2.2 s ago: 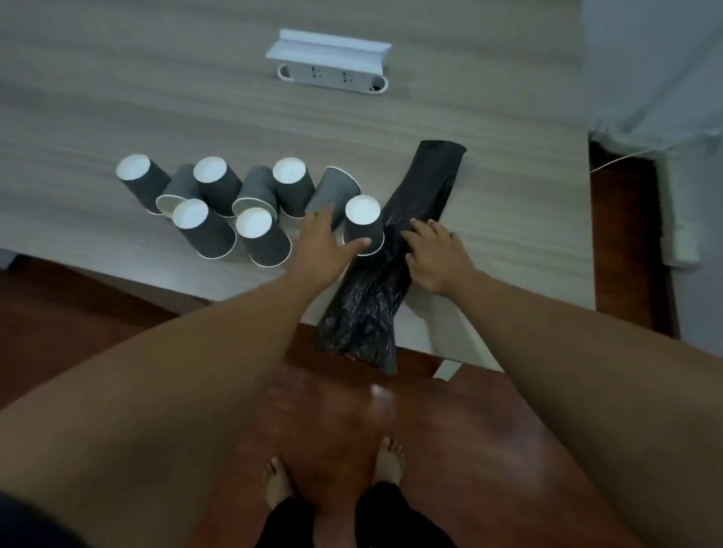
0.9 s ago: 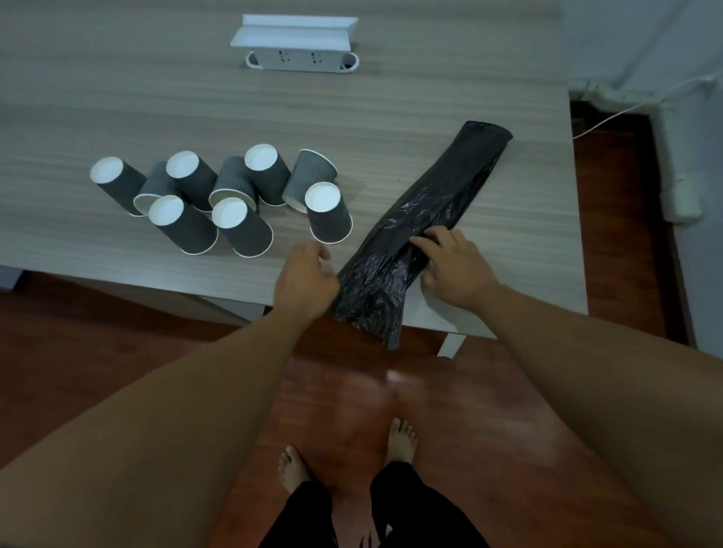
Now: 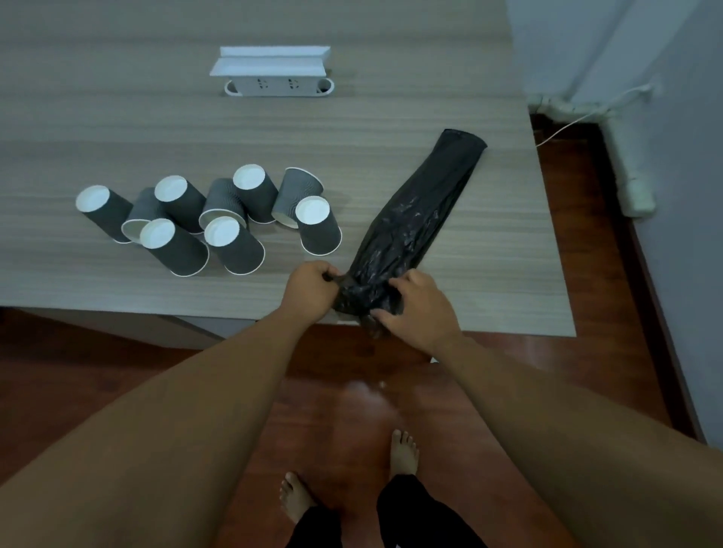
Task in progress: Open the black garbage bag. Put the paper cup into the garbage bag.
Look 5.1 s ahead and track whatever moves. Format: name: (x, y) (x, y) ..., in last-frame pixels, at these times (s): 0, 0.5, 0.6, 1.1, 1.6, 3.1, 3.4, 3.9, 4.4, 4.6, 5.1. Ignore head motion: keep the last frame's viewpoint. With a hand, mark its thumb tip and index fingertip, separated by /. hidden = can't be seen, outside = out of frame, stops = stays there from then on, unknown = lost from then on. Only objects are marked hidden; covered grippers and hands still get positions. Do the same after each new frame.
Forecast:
black garbage bag: (407, 226) (409, 221) (407, 225) (397, 230) (412, 268) (358, 277) (367, 290) (358, 293) (355, 299) (355, 292) (355, 285)
left hand: (333, 284)/(340, 283) (329, 266)/(337, 271) (333, 264)/(337, 267) (314, 228)/(316, 216) (337, 240)/(337, 255) (281, 267)/(300, 270) (299, 289)/(304, 310) (282, 301)/(290, 321) (297, 302)/(294, 316) (274, 286)/(284, 309) (299, 282)/(309, 304)
right hand: (372, 307)/(389, 280) (383, 296)/(390, 286) (404, 277)/(398, 274) (478, 239)/(467, 226) (516, 237)/(496, 223) (401, 233)/(418, 252) (407, 232)/(407, 255) (406, 231)/(396, 249) (394, 274)/(382, 259) (386, 256)/(402, 265) (394, 230)/(397, 244)

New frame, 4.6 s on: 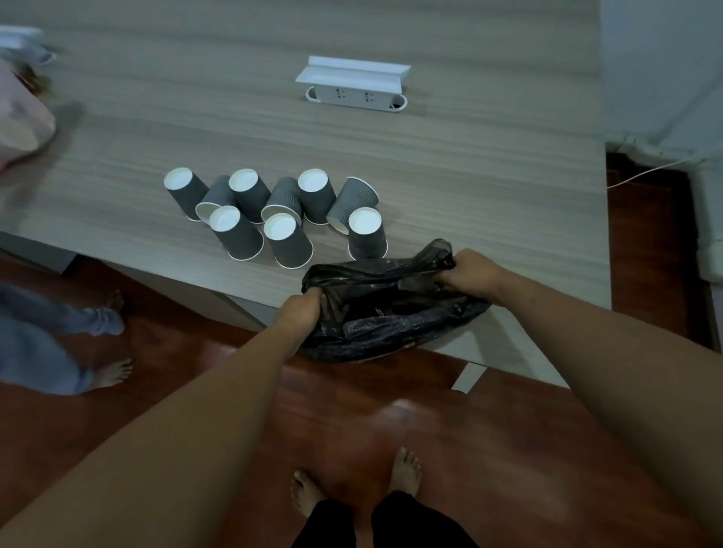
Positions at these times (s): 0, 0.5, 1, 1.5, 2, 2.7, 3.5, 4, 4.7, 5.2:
black garbage bag: (390, 305) (391, 299) (394, 304) (382, 306) (384, 303) (374, 293) (375, 292) (368, 281) (365, 281) (379, 270)
gray paper cup: (366, 234) (366, 234) (366, 234) (368, 225) (418, 220) (404, 290) (390, 270) (388, 267) (385, 264) (390, 286)
gray paper cup: (351, 202) (351, 202) (351, 202) (351, 202) (351, 202) (351, 202) (351, 202) (351, 202) (363, 187) (350, 273)
left hand: (316, 285)/(321, 307) (339, 285)/(344, 308) (345, 276)/(353, 306) (343, 273)/(356, 298) (348, 262)/(362, 294) (305, 253)/(342, 292) (292, 256)/(323, 291) (304, 259)/(327, 293) (301, 253)/(328, 287) (302, 243)/(329, 279)
right hand: (426, 277)/(440, 288) (439, 253)/(440, 266) (417, 226)/(423, 187) (358, 240)/(378, 203) (417, 224)/(433, 210) (390, 271)/(399, 262) (416, 235)/(422, 248) (392, 194)/(391, 205) (388, 180)/(387, 189) (359, 267)/(361, 267)

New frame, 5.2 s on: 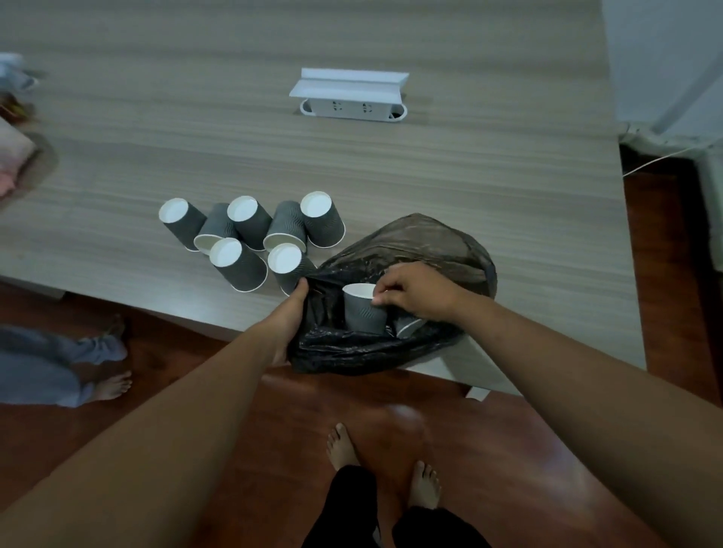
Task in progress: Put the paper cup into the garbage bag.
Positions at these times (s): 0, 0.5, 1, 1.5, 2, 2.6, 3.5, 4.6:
black garbage bag: (393, 299) (376, 303) (377, 302) (368, 308) (359, 308) (356, 310) (336, 311) (354, 303)
gray paper cup: (409, 324) (403, 308) (395, 286) hidden hidden hidden hidden hidden
gray paper cup: (290, 267) (290, 267) (290, 267) (290, 267) (292, 256) (316, 313) (318, 306) (318, 301)
gray paper cup: (322, 219) (322, 219) (322, 219) (322, 219) (322, 219) (322, 219) (314, 212) (349, 275)
left hand: (310, 277)/(341, 312) (288, 275)/(331, 302) (298, 275)/(324, 305) (303, 306)/(312, 334) (289, 319)/(303, 339) (256, 289)/(288, 310) (263, 299)/(272, 321) (260, 282)/(276, 290)
right hand: (373, 301)/(374, 299) (383, 285)/(393, 272) (372, 250)/(384, 248) (295, 273)/(289, 226) (282, 262)/(293, 228) (297, 298)/(313, 280) (309, 229)/(317, 184) (342, 239)/(350, 255)

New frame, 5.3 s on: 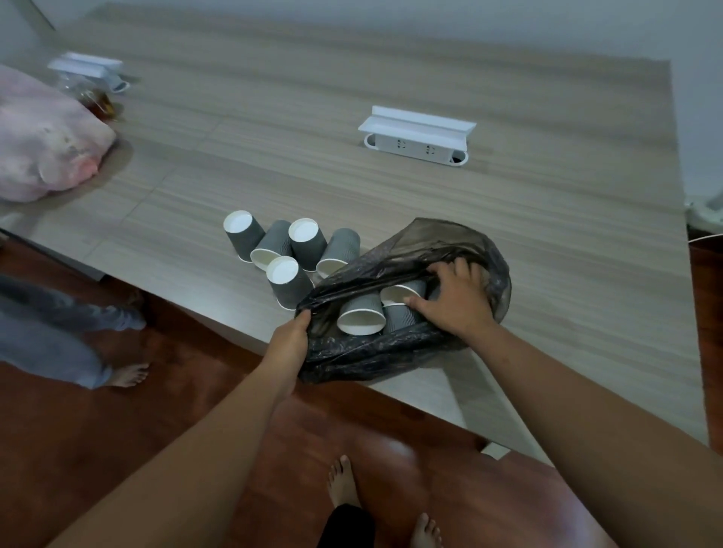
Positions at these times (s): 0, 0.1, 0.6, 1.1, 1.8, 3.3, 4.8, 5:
black garbage bag: (401, 305) (400, 312) (376, 328) (363, 337) (375, 321) (362, 332) (371, 320) (373, 315)
gray paper cup: (400, 318) (397, 322) (378, 337) (376, 339) hidden hidden hidden hidden
gray paper cup: (361, 315) (358, 322) (334, 335) (331, 338) hidden (315, 329) hidden hidden
gray paper cup: (404, 293) (401, 299) (380, 314) (375, 318) hidden hidden hidden hidden
gray paper cup: (339, 252) (339, 252) (339, 252) (339, 254) (335, 352) (328, 353) (311, 332) (306, 333)
gray paper cup: (307, 243) (307, 243) (307, 243) (307, 243) (307, 243) (307, 243) (334, 305) (327, 313)
left hand: (310, 309)/(324, 326) (308, 313)/(321, 330) (285, 320)/(297, 341) (277, 327)/(293, 341) (280, 314)/(294, 323) (262, 319)/(275, 335) (267, 300)/(290, 310) (268, 298)/(285, 311)
right hand: (404, 296)/(430, 271) (404, 298)/(427, 280) (393, 270)/(396, 280) (351, 267)/(362, 261) (361, 342)/(336, 317) (351, 280)/(340, 257) (329, 323)/(349, 290) (319, 329)/(342, 296)

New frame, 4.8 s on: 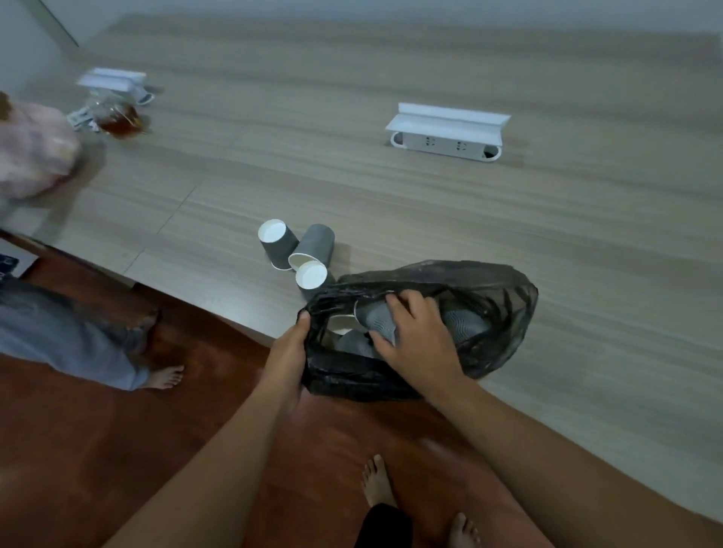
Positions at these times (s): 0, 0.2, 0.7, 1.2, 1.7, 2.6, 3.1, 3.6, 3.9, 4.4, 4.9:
black garbage bag: (416, 330) (417, 325) (413, 331) (381, 343) (381, 340) (388, 336) (387, 337) (375, 327) (367, 338) (369, 332) (377, 332)
gray paper cup: (377, 316) (370, 324) (381, 332) (381, 340) (363, 346) hidden hidden hidden hidden hidden hidden
gray paper cup: (315, 281) (315, 281) (315, 281) (315, 281) (301, 282) (335, 340) (341, 341) (346, 339) (347, 345) stops
gray paper cup: (313, 246) (313, 246) (313, 246) (313, 246) (313, 246) (313, 246) (313, 246) (313, 246) (379, 223) (363, 224) (372, 317)
left hand: (310, 313)/(332, 322) (310, 311)/(327, 322) (305, 315)/(319, 331) (298, 328)/(304, 347) (293, 335)/(300, 355) (286, 318)/(302, 334) (276, 311)/(296, 327) (282, 315)/(300, 329) (287, 322)/(303, 337) (274, 316)/(291, 329) (272, 303)/(302, 314)
right hand: (373, 334)/(391, 300) (363, 341)/(382, 305) (384, 340)/(395, 308) (374, 261)/(375, 253) (296, 295)/(304, 257) (347, 369)/(343, 319) (358, 334)/(359, 307) (426, 193)/(411, 205) (376, 240)/(401, 224) (371, 244)/(393, 215) (390, 333)/(381, 307)

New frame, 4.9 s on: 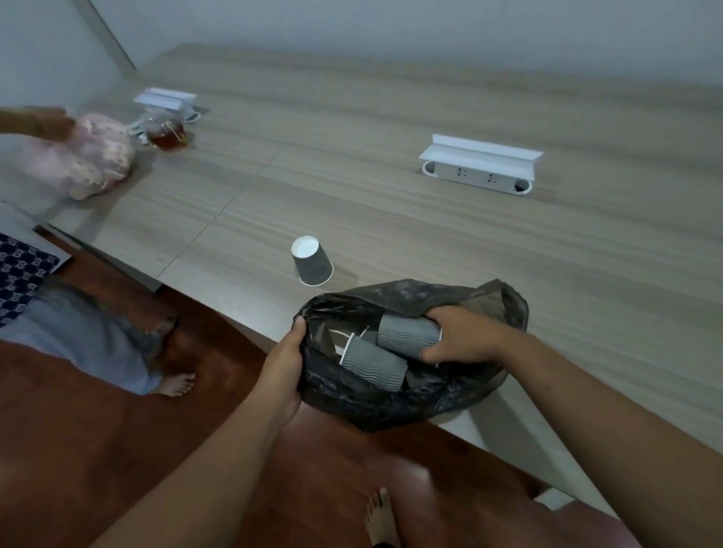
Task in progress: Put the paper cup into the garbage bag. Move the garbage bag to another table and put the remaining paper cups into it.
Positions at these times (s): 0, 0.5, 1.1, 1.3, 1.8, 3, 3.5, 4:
black garbage bag: (407, 354) (387, 342) (375, 355) (376, 358) (384, 349) (360, 356) (388, 335) (509, 348)
gray paper cup: (374, 363) (371, 358) (366, 361) (366, 364) (365, 360) (335, 362) hidden hidden
gray paper cup: (408, 337) (403, 328) (400, 337) (389, 339) (401, 338) (393, 341) (381, 320) hidden
gray paper cup: (312, 260) (312, 260) (312, 260) (307, 258) (344, 254) (332, 320) (324, 318) (437, 318)
left hand: (305, 316)/(332, 329) (291, 318)/(313, 331) (291, 322)/(310, 340) (290, 327)/(312, 342) (288, 317)/(310, 335) (267, 306)/(282, 310) (272, 298)/(286, 307) (376, 254)/(390, 286)
right hand: (419, 356)/(411, 329) (415, 275)/(423, 282) (332, 261)/(321, 228) (319, 266)/(315, 247) (347, 237)/(368, 227) (427, 315)/(433, 278) (494, 272)/(495, 285) (699, 295)/(685, 316)

